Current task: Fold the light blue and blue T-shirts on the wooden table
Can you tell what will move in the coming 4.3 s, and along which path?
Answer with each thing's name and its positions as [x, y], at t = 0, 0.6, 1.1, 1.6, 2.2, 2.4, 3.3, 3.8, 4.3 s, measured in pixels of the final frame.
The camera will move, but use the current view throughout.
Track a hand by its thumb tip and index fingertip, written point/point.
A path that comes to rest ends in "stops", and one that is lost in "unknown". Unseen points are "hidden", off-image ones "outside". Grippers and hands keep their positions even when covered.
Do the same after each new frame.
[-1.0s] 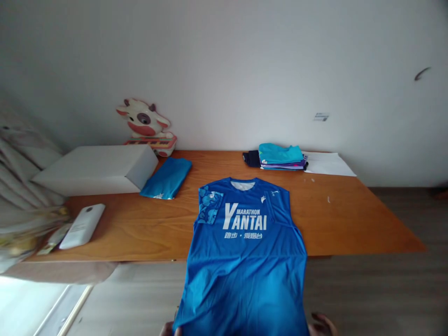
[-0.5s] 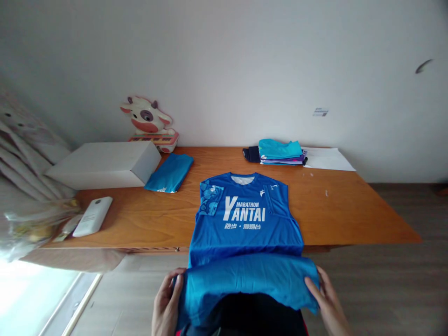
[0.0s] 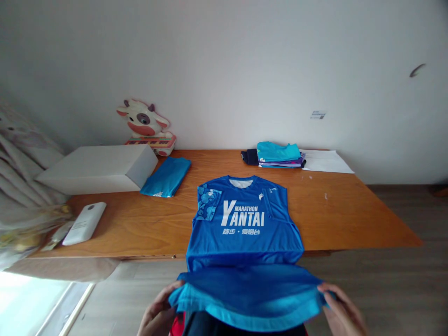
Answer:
blue sleeveless marathon T-shirt: [245, 252] [243, 236] [244, 251] [245, 254] [244, 212] [244, 212] [243, 211] [244, 212] [246, 221]
left hand: [175, 302]/[180, 285] [192, 244]/[189, 229] [169, 311]/[172, 304] [164, 266]/[167, 268] [205, 179]/[203, 178] [204, 179]/[202, 177] [193, 238]/[189, 239] [193, 236]/[191, 237] [188, 253]/[187, 259]
right hand: [328, 298]/[324, 292] [305, 230]/[300, 231] [337, 294]/[328, 283] [336, 258]/[333, 252] [276, 177]/[279, 177] [274, 178]/[280, 174] [294, 237]/[298, 238] [302, 240]/[301, 240] [306, 249]/[308, 253]

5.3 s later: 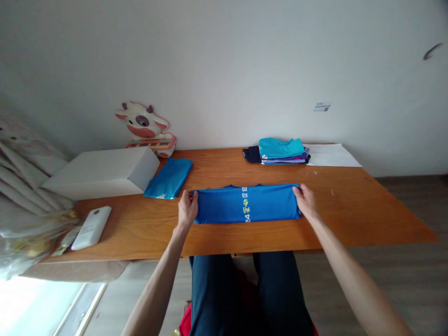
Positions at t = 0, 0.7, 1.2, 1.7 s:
left hand: [197, 193]/[196, 193] [174, 203]/[175, 202] unknown

